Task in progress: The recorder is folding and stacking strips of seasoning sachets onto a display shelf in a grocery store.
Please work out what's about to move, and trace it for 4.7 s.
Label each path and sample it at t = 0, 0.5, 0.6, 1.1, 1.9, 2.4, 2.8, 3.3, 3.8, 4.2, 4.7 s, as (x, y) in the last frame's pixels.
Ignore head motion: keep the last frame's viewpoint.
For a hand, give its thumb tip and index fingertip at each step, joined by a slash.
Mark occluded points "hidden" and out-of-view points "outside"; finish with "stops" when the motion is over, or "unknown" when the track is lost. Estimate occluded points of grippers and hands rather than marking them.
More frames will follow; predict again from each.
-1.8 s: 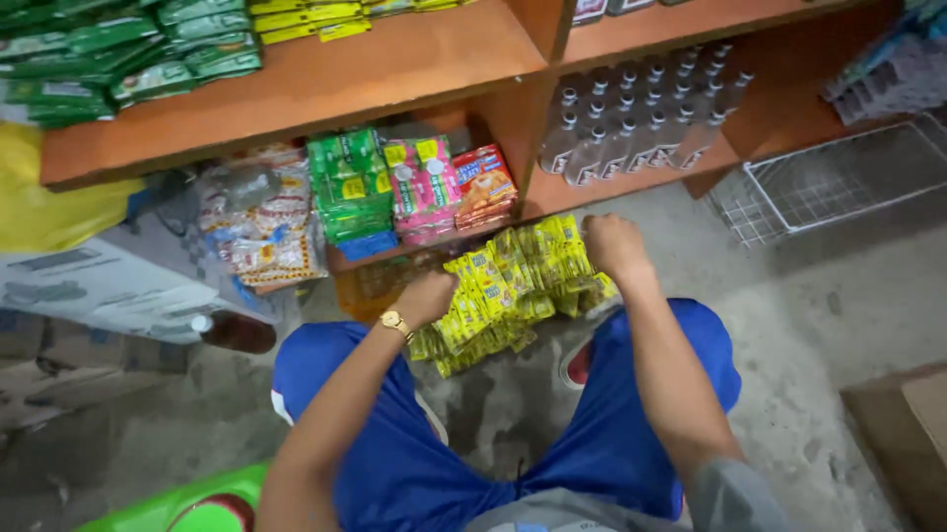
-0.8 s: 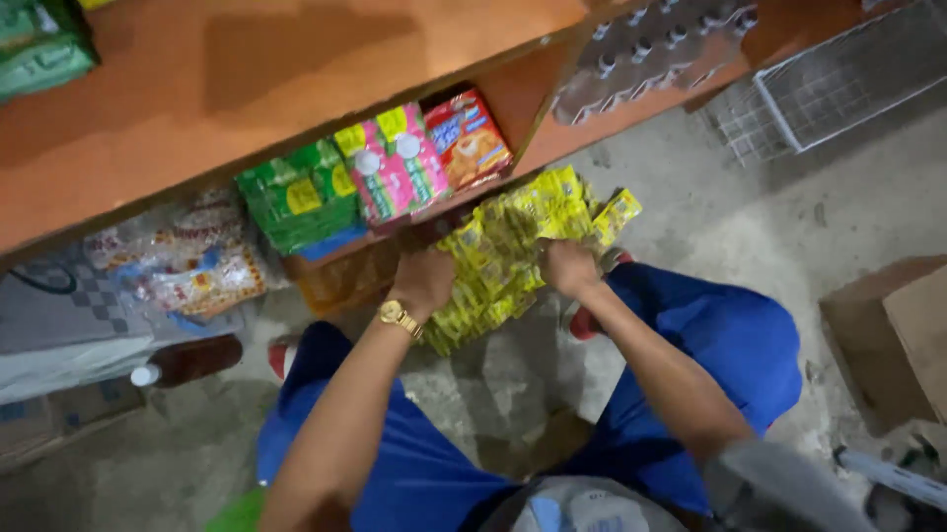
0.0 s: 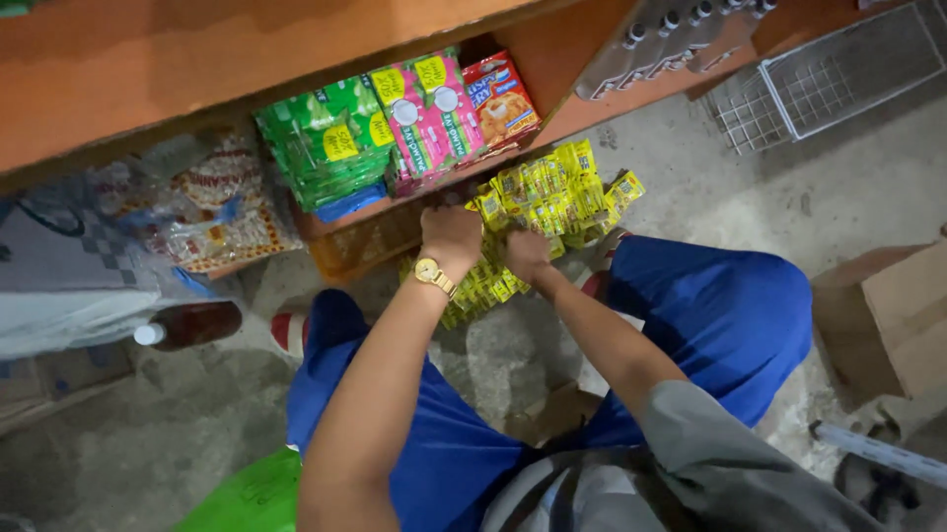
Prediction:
yellow Magic Sarap sachet strip: (494, 244) (518, 221) (529, 209) (588, 175) (572, 176) (616, 207) (590, 206) (595, 174) (558, 173) (564, 195) (590, 166)
left hand: (466, 230)/(465, 231) (461, 215)/(459, 214) (479, 210)/(475, 209) (546, 177)/(559, 150) (524, 152)/(536, 138) (586, 207)/(603, 160) (571, 178)/(580, 163) (534, 164)/(537, 156) (510, 154)/(514, 136) (537, 177)/(548, 161) (564, 208)/(557, 194)
right hand: (502, 250)/(509, 245) (560, 199)/(568, 203) (567, 186)/(579, 191) (618, 216)/(623, 180) (612, 210)/(607, 193) (643, 182)/(646, 155) (622, 198)/(613, 154) (648, 187)/(661, 148) (609, 223)/(608, 209) (572, 209)/(574, 194) (608, 174)/(599, 156)

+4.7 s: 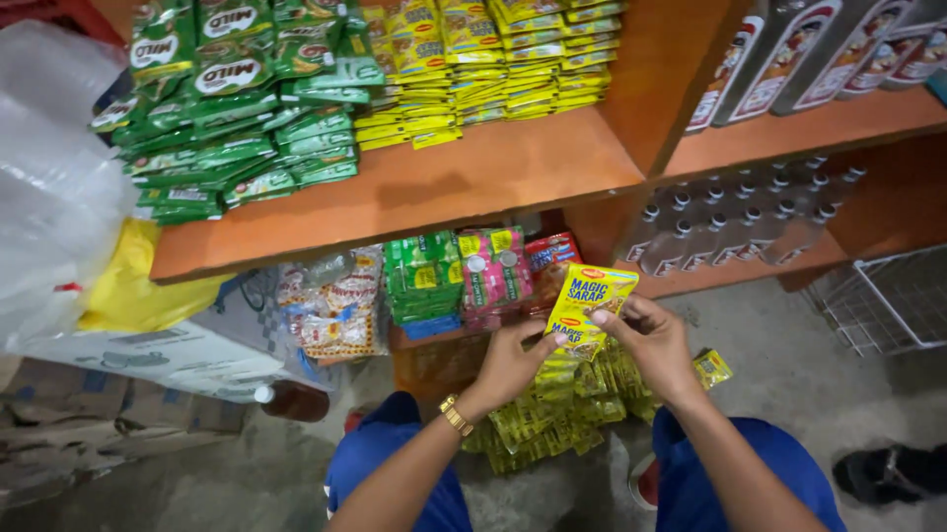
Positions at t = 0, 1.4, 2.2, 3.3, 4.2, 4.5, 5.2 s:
yellow Magic Sarap sachet strip: (587, 310) (557, 345) (585, 341) (587, 326) (593, 321) (593, 318) (597, 304)
left hand: (564, 341)/(564, 330) (547, 323)/(554, 324) (558, 339)/(564, 322) (562, 332)/(576, 302) (565, 325)/(581, 292) (565, 324)/(581, 281) (571, 328)/(560, 290)
right hand: (599, 318)/(596, 304) (589, 359)/(563, 318) (611, 343)/(586, 323) (590, 337)/(595, 319) (595, 329)/(600, 315) (600, 328)/(604, 311) (612, 310)/(625, 292)

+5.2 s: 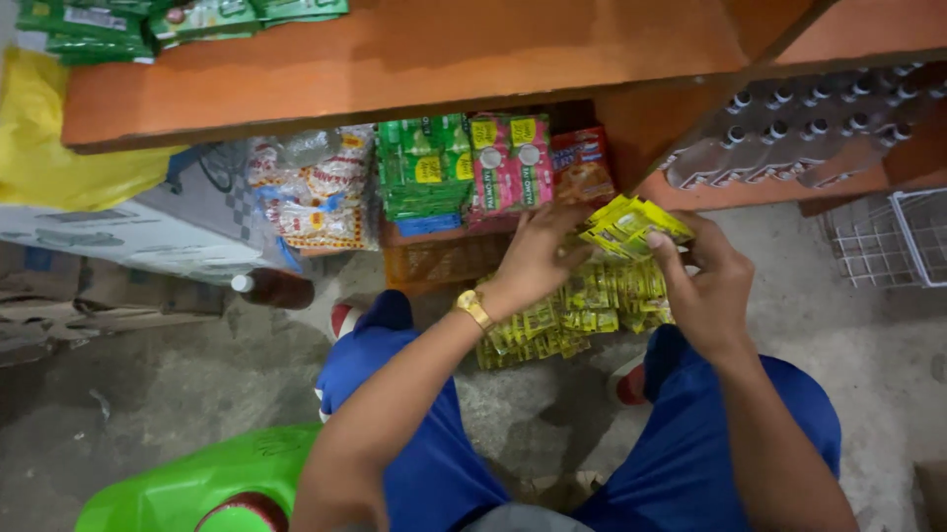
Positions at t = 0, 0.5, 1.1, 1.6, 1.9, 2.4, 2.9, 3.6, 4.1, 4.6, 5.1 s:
yellow Magic Sarap sachet strip: (630, 228) (658, 220) (595, 223) (614, 233) (623, 232) (640, 228) (586, 247) (611, 253) (629, 250) (620, 240) (660, 252)
left hand: (591, 252)/(586, 206) (599, 253)/(591, 238) (576, 202)/(591, 198) (596, 235)/(604, 214) (612, 248)/(596, 190) (631, 265)/(628, 241) (601, 224)/(602, 221) (591, 208)/(576, 212) (622, 285)/(626, 233) (621, 263)/(624, 240) (648, 301)/(650, 272)
right hand: (652, 238)/(670, 218) (702, 225)/(718, 208) (630, 290)/(613, 263) (637, 240)/(658, 197) (628, 237)/(647, 208) (676, 221)/(688, 202) (626, 255)/(617, 236) (658, 262)/(650, 218) (669, 255)/(657, 225) (665, 277)/(678, 200) (650, 243)/(660, 224)

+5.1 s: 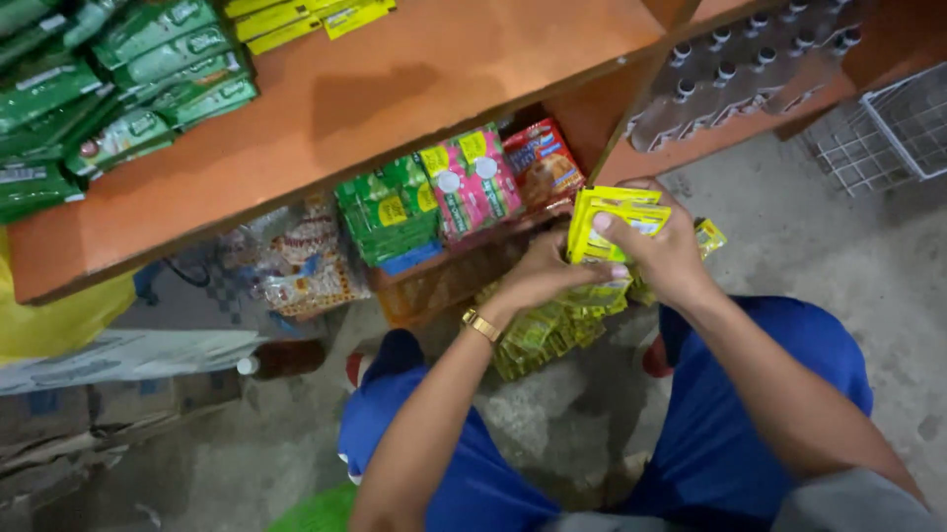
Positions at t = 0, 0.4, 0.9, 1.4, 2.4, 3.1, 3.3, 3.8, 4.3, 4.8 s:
yellow Magic Sarap sachet strip: (616, 229) (612, 234) (536, 184) (484, 200) (562, 218) (494, 213) (505, 220) (551, 217) (583, 239) (578, 231)
left hand: (616, 279)/(614, 249) (617, 276)/(609, 251) (557, 205)/(557, 185) (495, 186)/(481, 165) (580, 238)/(566, 205) (504, 213)/(494, 191) (507, 218)/(494, 193) (528, 210)/(526, 196) (558, 220)/(559, 198) (594, 234)/(583, 196)
right hand: (600, 224)/(607, 202) (596, 223)/(599, 203) (567, 260)/(560, 214) (554, 291)/(558, 271) (578, 248)/(590, 209) (557, 275)/(577, 235) (563, 278)/(579, 258) (591, 233)/(587, 237) (608, 211)/(598, 216) (599, 213)/(624, 210)

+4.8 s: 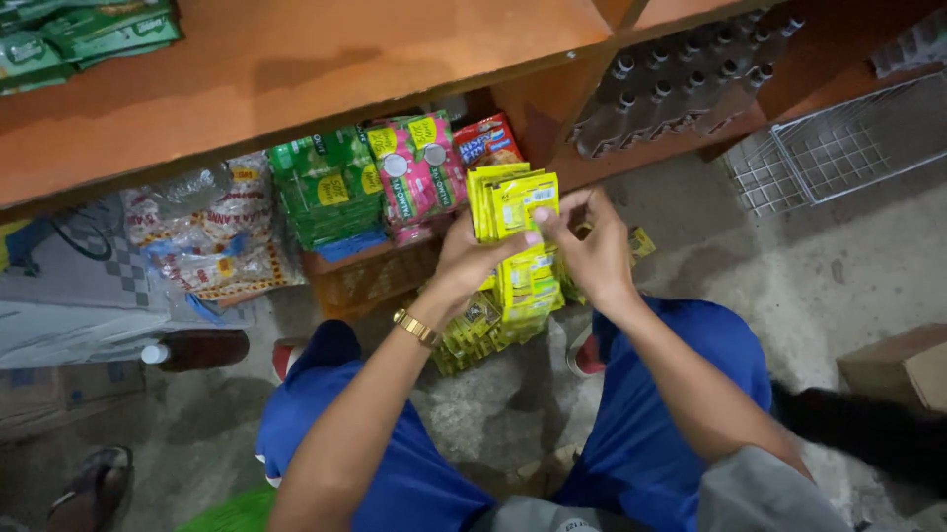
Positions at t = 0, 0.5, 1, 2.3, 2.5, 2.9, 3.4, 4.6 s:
yellow Magic Sarap sachet strip: (518, 233) (514, 235) (516, 243) (529, 185) (532, 188) (525, 200) (429, 197) (484, 210)
left hand: (532, 237)/(526, 200) (519, 218)/(505, 190) (521, 228)/(519, 202) (550, 253)/(503, 155) (548, 258)/(501, 159) (550, 269)/(504, 157) (424, 194)/(453, 155) (494, 214)/(507, 172)
right hand: (539, 218)/(562, 217) (535, 233)/(525, 209) (534, 230)/(520, 212) (506, 233)/(509, 160) (504, 233)/(518, 155) (495, 252)/(508, 150) (492, 282)/(470, 263) (543, 197)/(532, 152)

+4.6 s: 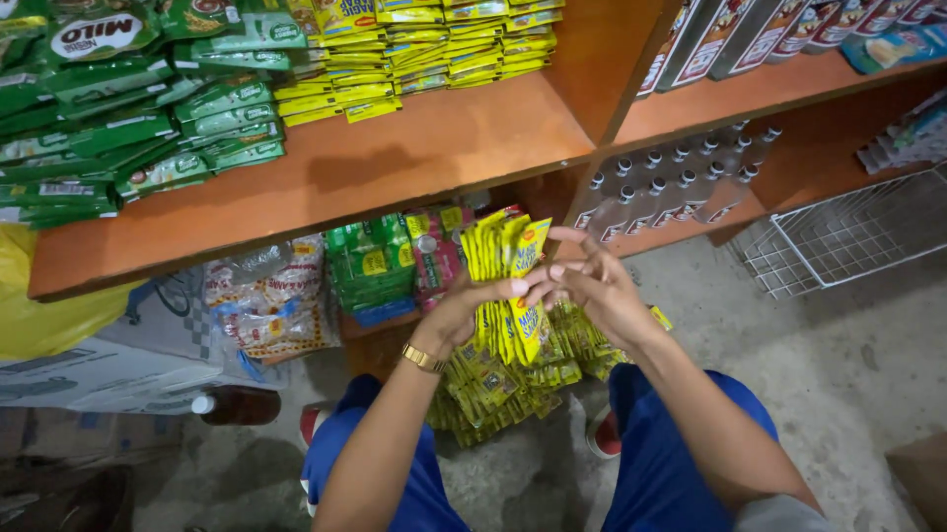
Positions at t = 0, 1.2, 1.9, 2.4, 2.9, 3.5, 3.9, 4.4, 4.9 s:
yellow Magic Sarap sachet strip: (506, 281) (540, 286) (491, 252) (505, 257) outside outside outside outside outside
left hand: (515, 284)/(526, 249) (561, 310)/(554, 269) (500, 245)/(499, 225) (500, 244)/(490, 222) (308, 45)/outside (283, 51)/outside (288, 54)/outside (287, 61)/outside (289, 60)/outside
right hand: (557, 270)/(546, 233) (536, 279)/(547, 227) (505, 305)/(519, 245) (517, 263)/(525, 229) outside outside outside outside outside

